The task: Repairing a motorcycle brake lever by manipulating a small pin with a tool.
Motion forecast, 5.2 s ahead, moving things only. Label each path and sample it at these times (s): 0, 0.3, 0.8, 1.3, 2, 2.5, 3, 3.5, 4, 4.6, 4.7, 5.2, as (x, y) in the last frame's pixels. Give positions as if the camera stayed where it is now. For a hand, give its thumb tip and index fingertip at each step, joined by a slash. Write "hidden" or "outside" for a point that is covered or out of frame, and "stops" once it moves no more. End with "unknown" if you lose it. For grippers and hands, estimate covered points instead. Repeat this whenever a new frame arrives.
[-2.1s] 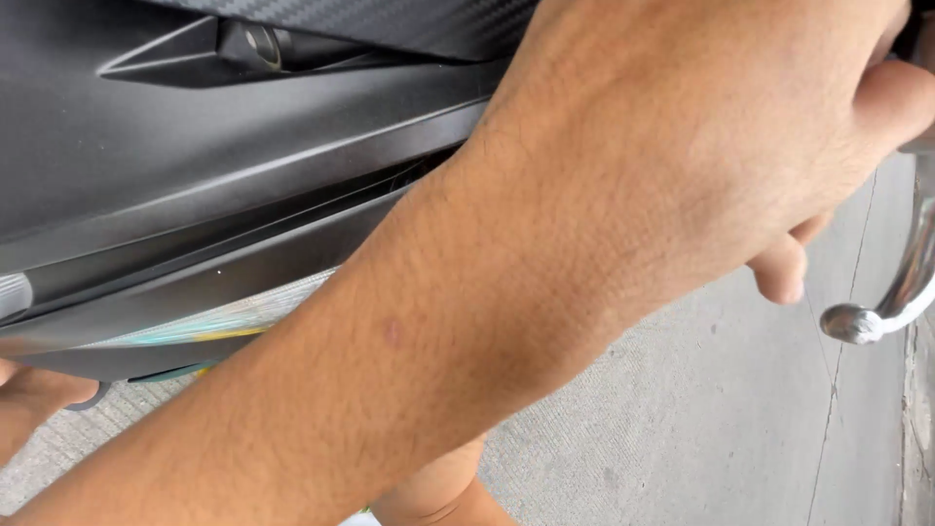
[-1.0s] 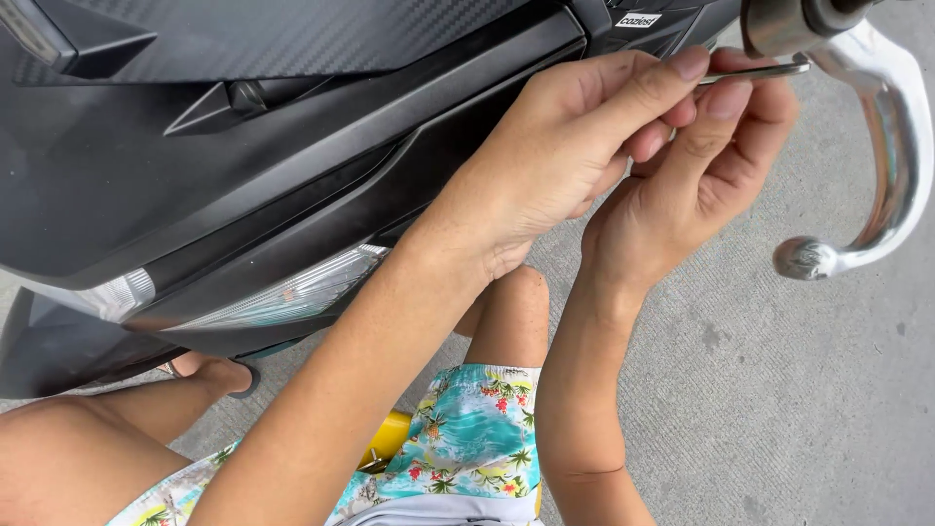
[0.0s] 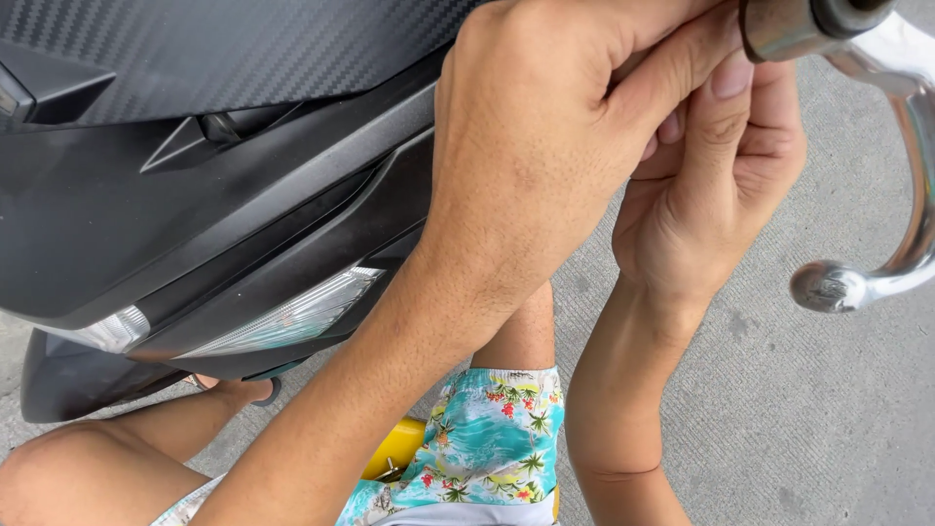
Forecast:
small L-shaped metal hex key: hidden hidden hidden hidden hidden (555, 122) (566, 52) (565, 61) (561, 65) (568, 61) (572, 69) (597, 92)
left hand: (729, 11)/(669, 86) (743, 17)/(678, 82) outside outside/(639, 72) outside/(650, 72) (546, 139)/(539, 49) (573, 65)/(581, 49) (573, 89)/(576, 66) (561, 85)/(565, 67) (565, 83)/(548, 66) (568, 87)/(546, 83) (633, 110)/(612, 116)
right hand: (736, 62)/(703, 44) (737, 68)/(709, 51) (739, 57)/(670, 82) (706, 31)/(703, 157) (705, 51)/(629, 106) (612, 110)/(578, 141) (586, 53)/(532, 41) (589, 44)/(535, 46) (595, 49)/(542, 42) (608, 43)/(573, 29) (609, 50)/(570, 40) (567, 54)/(548, 39)

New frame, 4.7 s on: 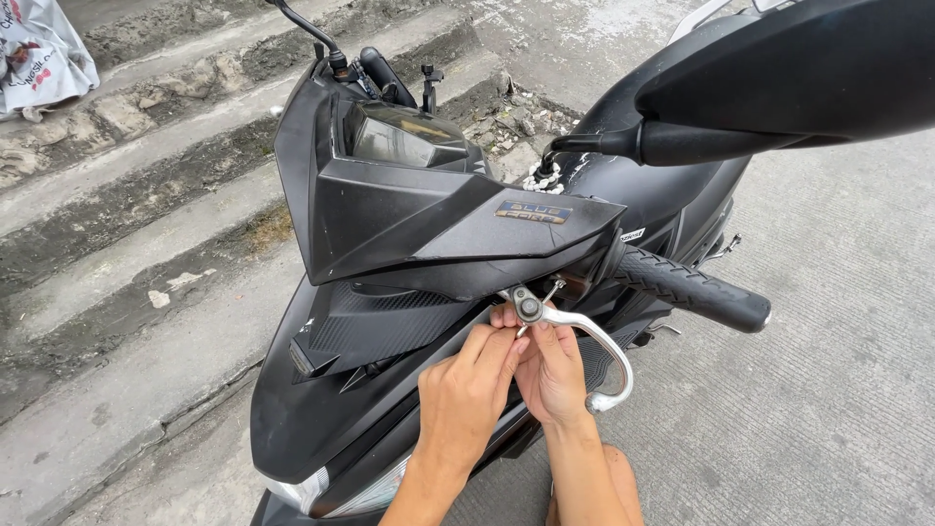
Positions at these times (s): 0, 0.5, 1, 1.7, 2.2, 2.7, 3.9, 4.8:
small L-shaped metal hex key: (522, 330) (546, 336) (515, 332) (513, 336) (512, 336) (515, 339) (525, 346) hidden
left hand: (517, 341)/(512, 338) (548, 349)/(548, 350) (510, 346)/(517, 346) (508, 344)/(508, 332) (511, 340)/(510, 329) (513, 344)/(523, 340) (531, 337)/(535, 345) (529, 325)/(537, 332)
right hand: (539, 318)/(519, 317) (533, 316)/(522, 309) (526, 319)/(509, 320) (526, 325)/(513, 323) (526, 332)/(520, 322) (528, 331)/(523, 326) (540, 324)/(539, 329) (545, 335)/(537, 327)

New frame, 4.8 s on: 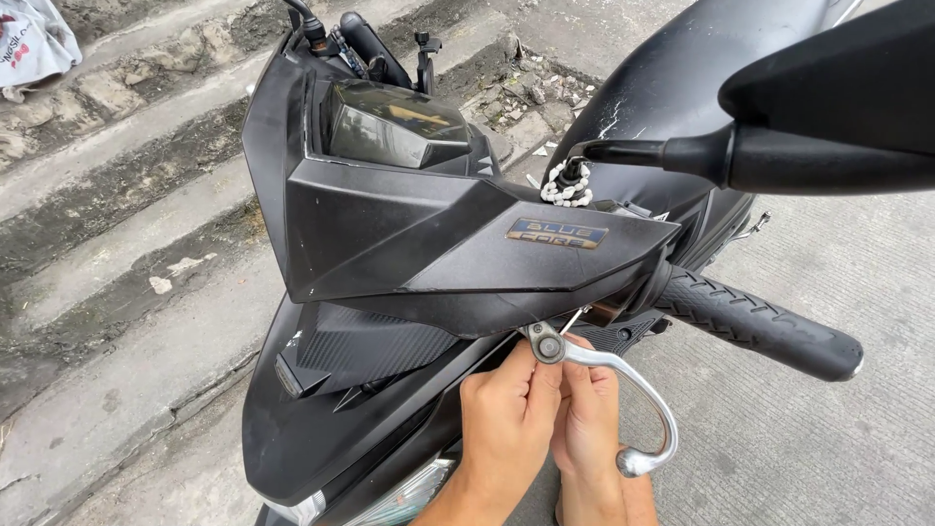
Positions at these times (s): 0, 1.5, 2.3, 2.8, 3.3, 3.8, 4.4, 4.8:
small L-shaped metal hex key: hidden (568, 356) (556, 364) (551, 372) (539, 368) (579, 375) (567, 351) hidden
left hand: (549, 355)/(557, 359) (585, 324)/(589, 360) (539, 372)/(543, 368) (543, 356)/(576, 364) (552, 369)/(567, 366) (579, 385)/(574, 372) (569, 352)/(583, 342) (573, 350)/(586, 332)
right hand: (563, 351)/(554, 340) (573, 370)/(565, 377) (512, 375)/(510, 406) (566, 385)/(529, 386) (580, 387)/(562, 348) (611, 369)/(587, 362) (576, 361)/(552, 342) (586, 355)/(560, 335)

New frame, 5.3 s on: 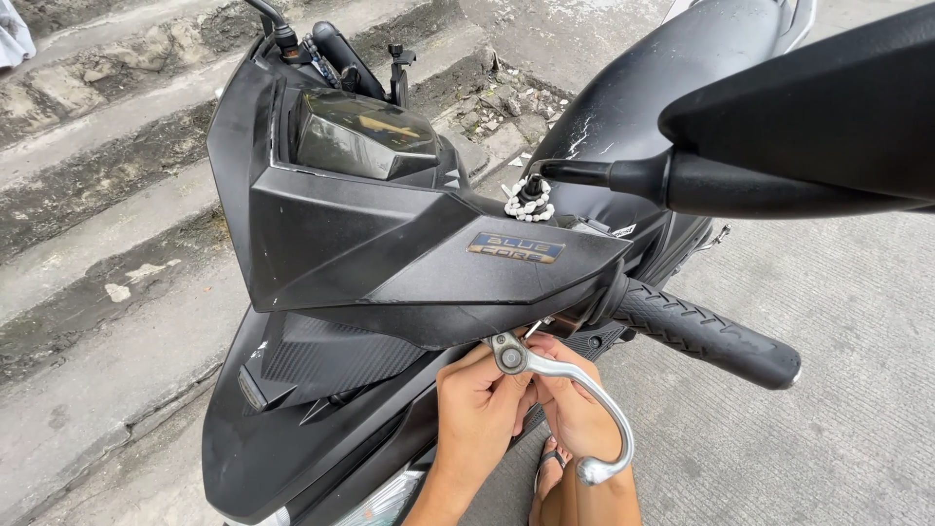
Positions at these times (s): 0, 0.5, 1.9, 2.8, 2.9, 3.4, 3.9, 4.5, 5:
left hand: (528, 355)/(543, 348) (529, 362)/(542, 351) (554, 354)/(590, 354) (522, 361)/(527, 347) (516, 359)/(518, 358) (511, 359)/(516, 353) (511, 358)/(516, 345) (512, 355)/(509, 356) (492, 359)/(495, 385)
right hand: (545, 361)/(513, 351) (540, 362)/(510, 357) (584, 371)/(577, 388) (529, 354)/(522, 372) (526, 351)/(521, 371) (516, 346)/(513, 368) (512, 346)/(514, 370) (512, 341)/(522, 369) (525, 335)/(534, 362)

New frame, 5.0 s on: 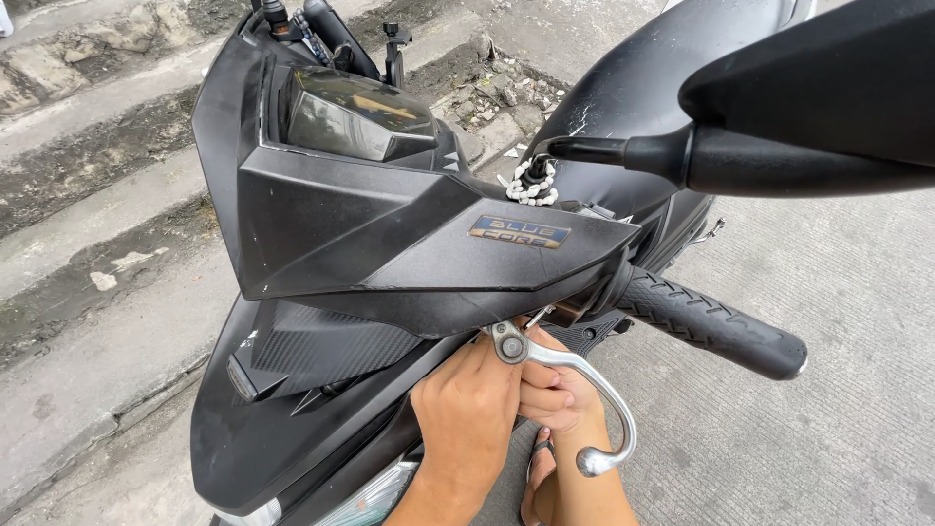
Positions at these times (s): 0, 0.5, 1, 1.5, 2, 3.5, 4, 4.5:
left hand: (496, 348)/(500, 374) (503, 335)/(507, 360) (508, 330)/(511, 351) (540, 329)/(540, 348) (504, 341)/(509, 346) (502, 337)/(522, 343) stops
right hand: (527, 325)/(536, 352) (525, 357)/(534, 376) (532, 335)/(548, 350) (555, 331)/(575, 355) (519, 337)/(517, 347) (536, 332)/(538, 363) (524, 329)/(526, 356) (535, 344)/(559, 364)

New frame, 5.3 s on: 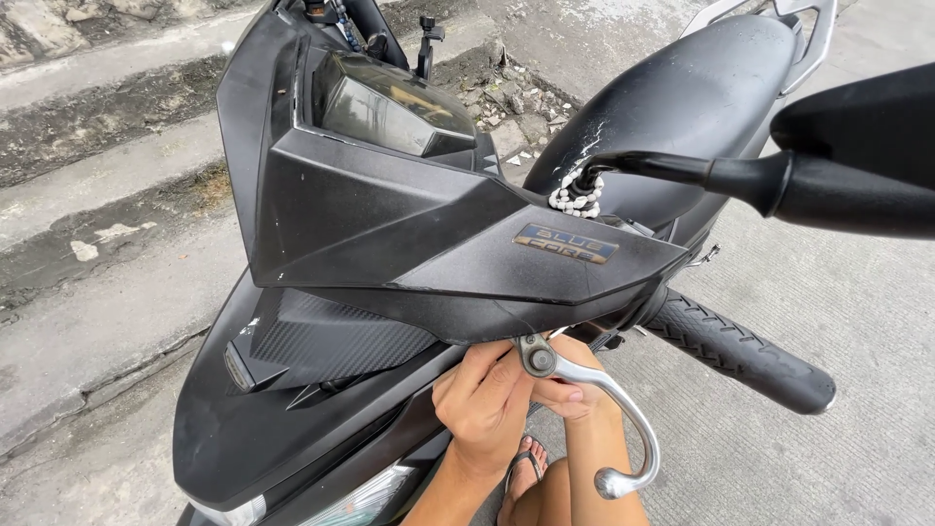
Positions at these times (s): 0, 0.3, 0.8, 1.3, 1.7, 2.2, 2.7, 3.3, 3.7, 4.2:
left hand: (520, 343)/(529, 350) (521, 342)/(528, 349) (523, 342)/(528, 348) (498, 339)/(500, 356) (513, 342)/(515, 354) (533, 341)/(542, 347) (549, 341)/(545, 350) (564, 336)/(557, 338) (572, 351)/(563, 326) (572, 344)/(560, 344)
right hand: (535, 342)/(544, 370) (537, 338)/(541, 365) (533, 342)/(532, 368) (517, 333)/(505, 351) (519, 346)/(530, 364) (528, 352)/(526, 355) (546, 350)/(543, 350) (579, 347)/(575, 374) (642, 363)/(603, 387) (652, 333)/(610, 377)

